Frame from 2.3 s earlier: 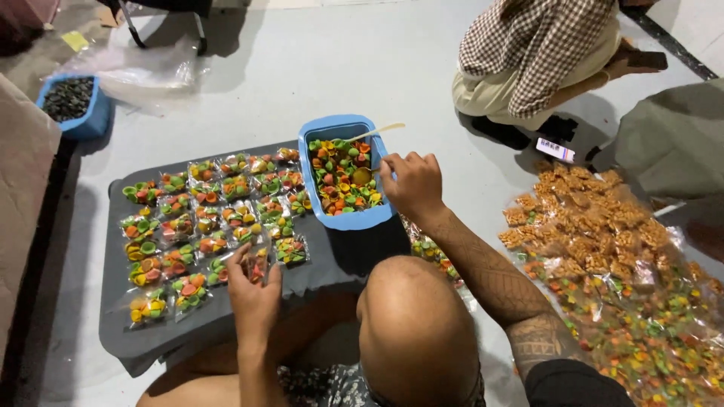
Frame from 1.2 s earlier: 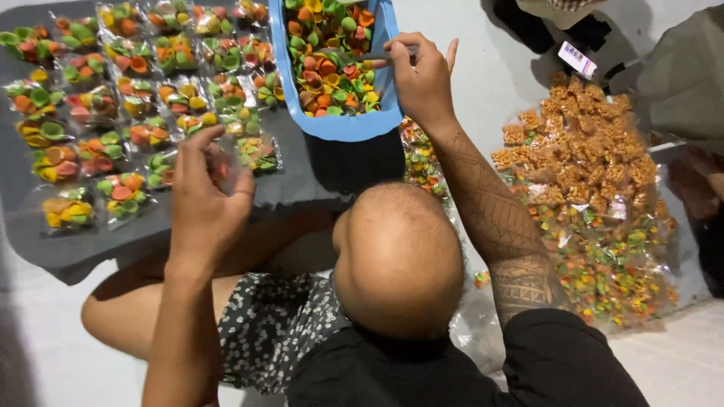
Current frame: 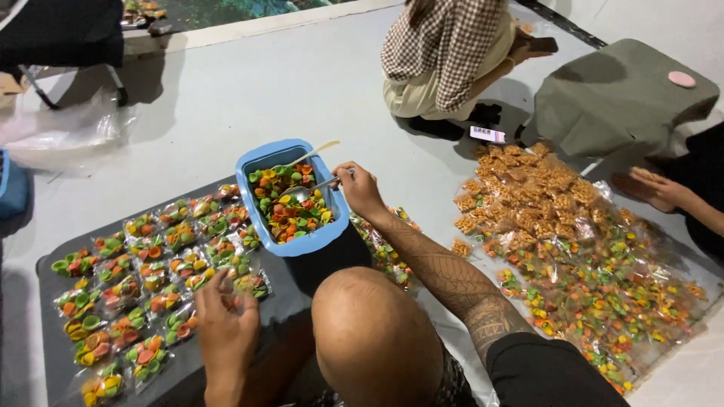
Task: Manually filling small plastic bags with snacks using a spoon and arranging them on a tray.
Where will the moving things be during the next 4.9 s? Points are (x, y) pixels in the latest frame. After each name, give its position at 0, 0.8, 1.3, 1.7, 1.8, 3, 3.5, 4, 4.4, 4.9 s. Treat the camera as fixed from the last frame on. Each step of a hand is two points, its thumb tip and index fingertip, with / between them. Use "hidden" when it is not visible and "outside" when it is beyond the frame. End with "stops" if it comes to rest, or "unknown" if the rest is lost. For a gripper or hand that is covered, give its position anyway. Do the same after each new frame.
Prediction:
metal spoon: (319, 187) (331, 204) (313, 163) (258, 196) (255, 199) (255, 221) (271, 221) (267, 212) (242, 224) (311, 182)
small clear bag of colorful snacks: (232, 292) (247, 255) (230, 225) (236, 227) (235, 233) (224, 252) (230, 259) (222, 269) (207, 279) (204, 325)
left hand: (246, 295)/(226, 271) (244, 280)/(228, 251) (257, 269)/(242, 241) (244, 241)/(225, 215) (245, 241)/(223, 216) (237, 262)/(214, 238) (238, 270)/(211, 240) (239, 274)/(210, 252) (224, 272)/(203, 264) (233, 316)/(195, 301)
right hand: (340, 171)/(332, 174) (332, 185)/(325, 189) (321, 186)/(315, 191) (277, 176)/(271, 181) (280, 176)/(273, 179) (275, 196)/(269, 198) (290, 195)/(287, 201) (289, 184)/(286, 191) (282, 216)/(268, 213) (319, 177)/(320, 178)

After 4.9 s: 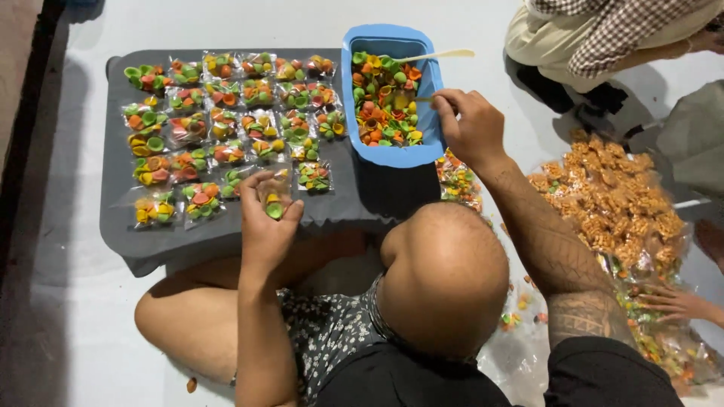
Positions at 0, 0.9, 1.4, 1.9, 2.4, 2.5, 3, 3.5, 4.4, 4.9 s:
metal spoon: (425, 99) (434, 96) (392, 105) (424, 101) (413, 117) stops
small clear bag of colorful snacks: (273, 200) (306, 146) (312, 147) (297, 181) (305, 161) (312, 152) (323, 137) (352, 139) (340, 159) (335, 163)
left hand: (301, 203)/(270, 174) (307, 160)/(298, 127) (315, 157)/(304, 123) (322, 166)/(295, 150) (267, 169)/(281, 121) (274, 171)/(277, 108) (352, 179)/(305, 115) (352, 160)/(336, 135) (321, 161)/(326, 150) (294, 171)/(317, 156)
right hand: (438, 97)/(436, 98) (460, 84)/(453, 88) (422, 88)/(417, 91) (443, 106)/(441, 105) (409, 124)/(411, 112) (378, 167)/(366, 135) (342, 140)/(339, 140) (348, 155)/(340, 131) (347, 148)/(347, 147) (356, 154)/(345, 167)

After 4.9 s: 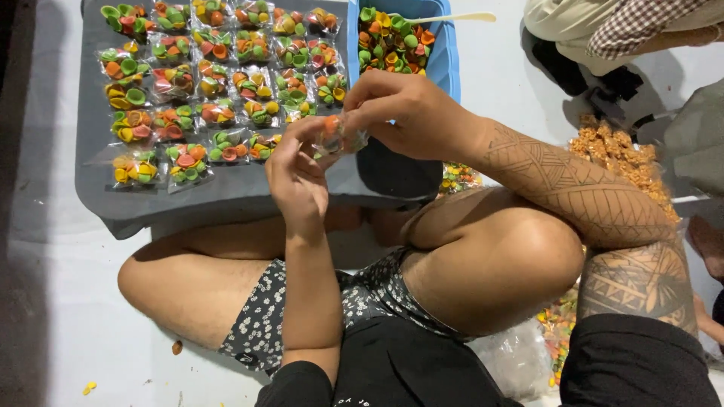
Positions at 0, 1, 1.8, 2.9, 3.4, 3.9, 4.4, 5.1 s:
small clear bag of colorful snacks: (338, 135) (315, 152) (346, 115) (339, 114) stops
small empty clear plastic bag: hidden hidden hidden hidden hidden (510, 253) (410, 107) (292, 105)
left hand: (293, 140)/(320, 125) (290, 142)/(300, 113) (342, 97)/(327, 87) (192, 244)/(192, 245) (197, 237)/(194, 245) (193, 243)/(191, 239) (298, 162)/(256, 107) (284, 142)/(272, 137)
right hand: (363, 126)/(351, 140) (339, 152)/(328, 155) (382, 88)/(384, 81) (432, 298)/(432, 270) (442, 295)/(443, 292) (516, 229)/(522, 224) (474, 100)/(460, 99) (319, 99)/(307, 58)

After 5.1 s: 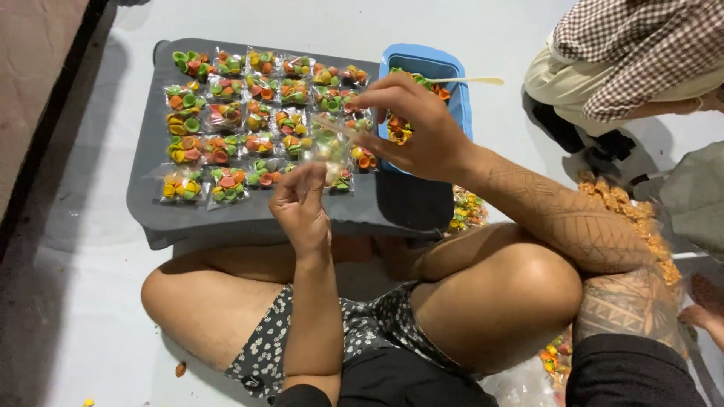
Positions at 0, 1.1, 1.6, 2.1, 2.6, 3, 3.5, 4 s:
small empty clear plastic bag: (333, 145) (329, 174) (328, 164) (333, 161) (337, 176) (354, 178) (349, 188) (347, 183)
left hand: (319, 175)/(309, 170) (328, 167)/(325, 159) (321, 170)/(334, 149) (345, 173)/(294, 151) (339, 178)/(327, 146) (359, 196)/(351, 159) (369, 188)/(361, 164) (368, 185)/(351, 166)
right hand: (358, 140)/(355, 108) (344, 179)/(334, 167) (349, 181)/(334, 177) (358, 150)/(344, 149) (345, 193)/(327, 174) (366, 191)/(355, 196) (369, 184)/(365, 189) (411, 112)/(412, 104)

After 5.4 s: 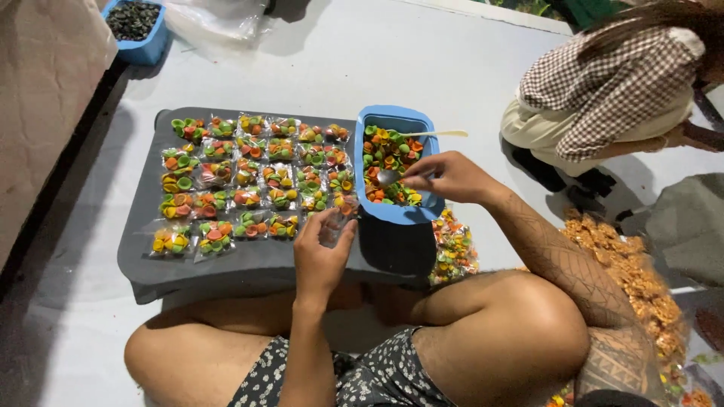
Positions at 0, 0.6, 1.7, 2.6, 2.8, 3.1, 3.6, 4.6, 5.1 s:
metal spoon: (408, 176) (409, 154) (417, 139) (420, 178) (420, 178) (420, 178) (420, 178) (413, 178) (412, 171)
small empty clear plastic bag: (333, 228) (350, 232) (342, 191) (324, 230) (325, 227) (331, 228) (345, 229) (338, 233) (343, 232)
left hand: (356, 224)/(340, 211) (361, 245)/(348, 229) (350, 198)/(340, 179) (335, 240)/(321, 219) (338, 237)/(325, 216) (345, 234)/(334, 210) (379, 232)/(351, 208) (357, 234)/(338, 211) (364, 232)/(344, 212)
right hand: (409, 183)/(404, 175) (425, 147)/(429, 144) (403, 161)/(410, 153) (339, 230)/(341, 217) (340, 233)/(339, 229) (336, 224)/(340, 225) (359, 221)/(355, 220) (434, 178)/(442, 157) (415, 169)/(410, 167)

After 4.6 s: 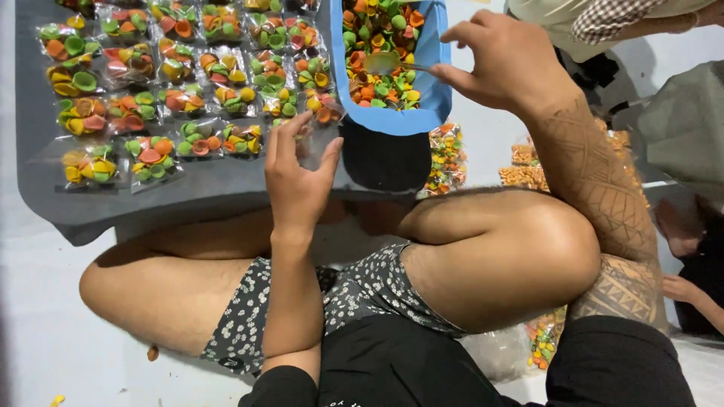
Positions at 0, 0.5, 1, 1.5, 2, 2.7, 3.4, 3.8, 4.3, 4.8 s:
metal spoon: (408, 67) (408, 55) (424, 63) (425, 63) (420, 63) (416, 66) (417, 61) (418, 61) (419, 59) (427, 58)
small empty clear plastic bag: (313, 144) (321, 142) (321, 140) (319, 137) (320, 135) (324, 137) (324, 136) stops
right hand: (438, 66)/(450, 35) (414, 52)/(408, 49) (439, 58)/(436, 60) (457, 28)/(438, 51) (446, 36)/(432, 54) (440, 40)/(432, 53) (440, 34)/(431, 47) (442, 33)/(433, 46) (443, 33)/(434, 45) (447, 26)/(438, 41)

